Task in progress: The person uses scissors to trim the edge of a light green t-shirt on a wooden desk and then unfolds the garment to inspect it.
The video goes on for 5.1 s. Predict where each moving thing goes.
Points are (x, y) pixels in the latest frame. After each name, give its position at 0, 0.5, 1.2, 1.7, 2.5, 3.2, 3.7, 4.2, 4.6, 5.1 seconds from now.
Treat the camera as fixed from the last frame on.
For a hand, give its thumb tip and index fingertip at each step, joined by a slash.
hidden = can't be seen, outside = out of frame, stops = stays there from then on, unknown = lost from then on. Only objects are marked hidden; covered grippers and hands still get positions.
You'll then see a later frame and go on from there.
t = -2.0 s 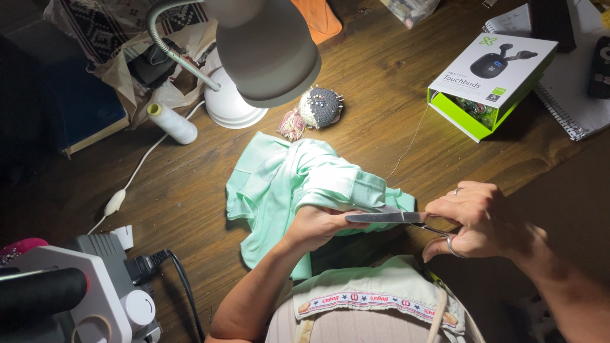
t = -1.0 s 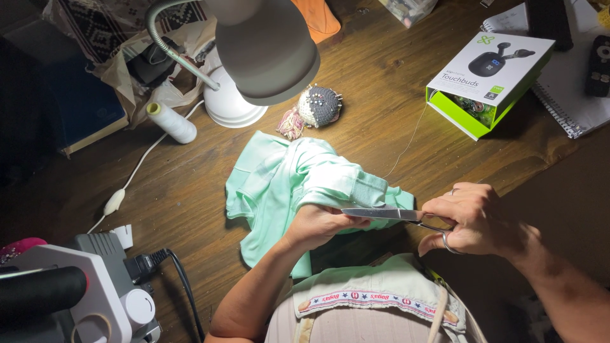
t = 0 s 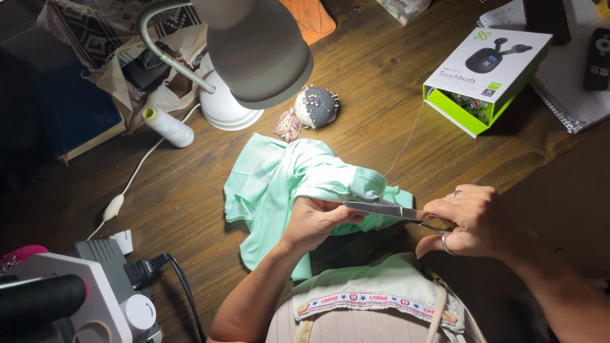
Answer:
left hand: (357, 207)/(362, 202) (355, 205)/(360, 205) (357, 208)/(364, 207) (351, 199)/(354, 206) (354, 206)/(361, 208) (357, 207)/(362, 210) (355, 207)/(358, 209) (358, 211)/(362, 211) (358, 209)/(363, 213) (364, 216)/(368, 216)
right hand: (414, 255)/(424, 217) (415, 256)/(423, 214) (417, 248)/(426, 215) (417, 247)/(429, 220) (419, 253)/(429, 222) (420, 256)/(427, 223) (421, 251)/(437, 227) (417, 266)/(416, 221) (421, 255)/(431, 228) (416, 261)/(420, 223)

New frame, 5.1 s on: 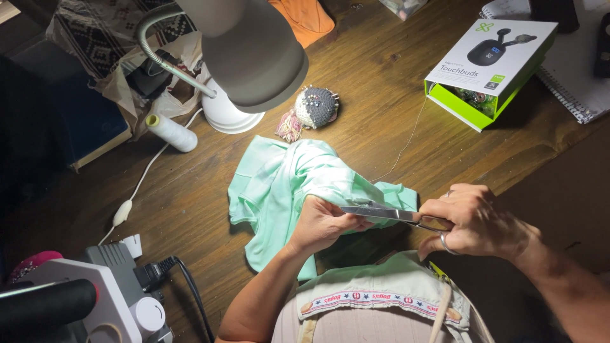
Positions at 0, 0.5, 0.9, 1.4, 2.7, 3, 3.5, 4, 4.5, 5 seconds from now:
light green t-shirt: (299, 190) (300, 189) (292, 187) (286, 188) stops
metal scissors: (405, 215) (403, 214) (412, 212) (413, 214) (406, 212) (404, 210) (402, 208) (393, 205) (396, 206) (398, 208)
left hand: (365, 215)/(368, 215) (364, 215)/(368, 213) (359, 198)/(362, 189) (356, 194)/(338, 183) (350, 209)/(342, 169) (352, 209)/(343, 169) (357, 207)/(342, 165) (359, 205)/(337, 187) (359, 206)/(344, 179) (359, 208)/(332, 149)
right hand: (419, 259)/(423, 220) (411, 262)/(415, 216) (432, 258)/(423, 235) (441, 263)/(423, 242) (408, 258)/(427, 219) (407, 255)/(426, 219) (404, 252)/(424, 216) (396, 249)/(419, 209) (402, 245)/(421, 211) (406, 243)/(425, 217)

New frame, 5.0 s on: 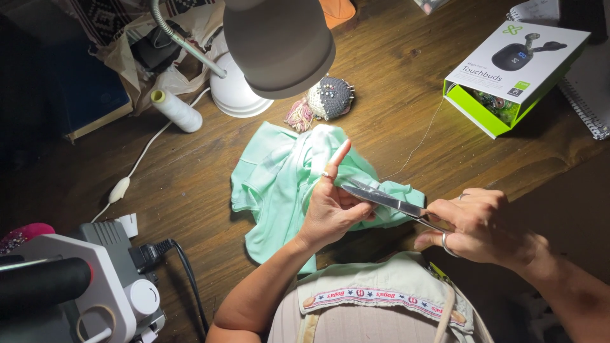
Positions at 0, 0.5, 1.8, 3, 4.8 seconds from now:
light green t-shirt: (294, 181) (293, 180) (333, 204) outside hidden
metal scissors: (408, 209) (443, 176) (479, 149) stops
left hand: (371, 205)/(347, 141) (372, 199)/(358, 153) (304, 215)/(304, 208) outside unknown
right hand: (414, 244)/(436, 220) (434, 221)/(452, 201) (444, 171)/(439, 166) (382, 144)/(377, 133) (520, 170)/(505, 156)

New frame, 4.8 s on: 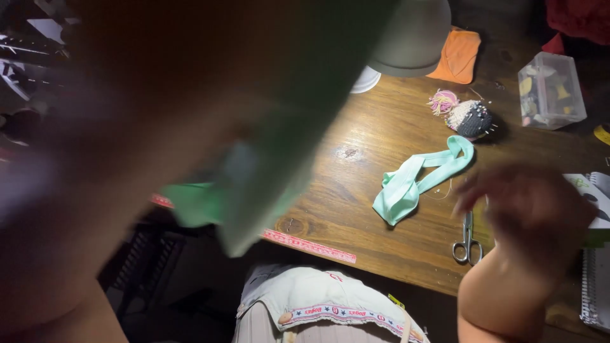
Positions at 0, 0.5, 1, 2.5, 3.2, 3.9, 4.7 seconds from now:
light green t-shirt: hidden (383, 205) (459, 186) (359, 234) (416, 196) (393, 209) (381, 216)

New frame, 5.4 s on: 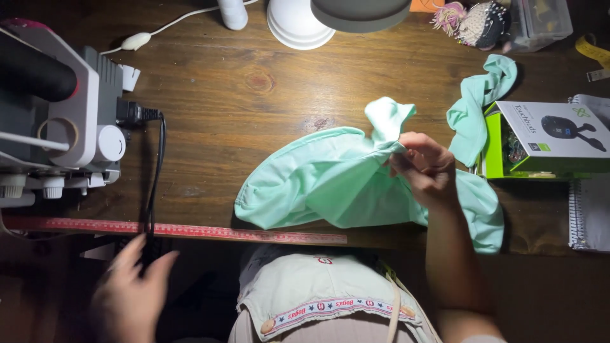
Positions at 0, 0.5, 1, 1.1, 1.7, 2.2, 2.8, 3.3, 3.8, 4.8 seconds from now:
light green t-shirt: (357, 181) (461, 173) (377, 193) (347, 182) (318, 150) (319, 146) (313, 146) (306, 137) (306, 133) (318, 160)
left hand: (181, 254)/(154, 238) (248, 181)/(240, 172) (37, 102)/(47, 103) (171, 64)/(163, 69) (269, 249)/(233, 216) (206, 224)/(194, 216) (206, 250)/(212, 253) (174, 236)/(151, 210) (179, 231)/(168, 220) (205, 244)/(212, 240)

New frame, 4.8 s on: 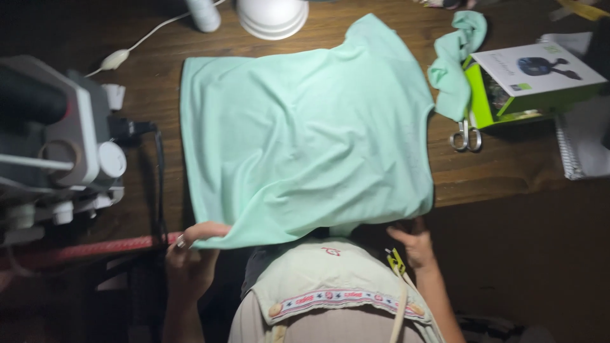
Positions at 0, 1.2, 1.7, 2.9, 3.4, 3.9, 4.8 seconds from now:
light green t-shirt: (310, 143) (307, 143) (317, 79) (343, 105) (344, 87) (354, 77) (316, 114)
left hand: (215, 239)/(221, 236) (219, 190)/(196, 190) (200, 94)/(201, 105) (102, 131)/(89, 112) outside (93, 94)/(105, 80) (287, 172)/(286, 149)
right hand: (388, 228)/(399, 210) (408, 147)/(424, 146) (435, 91)/(449, 84) (602, 52)/(608, 47) unknown

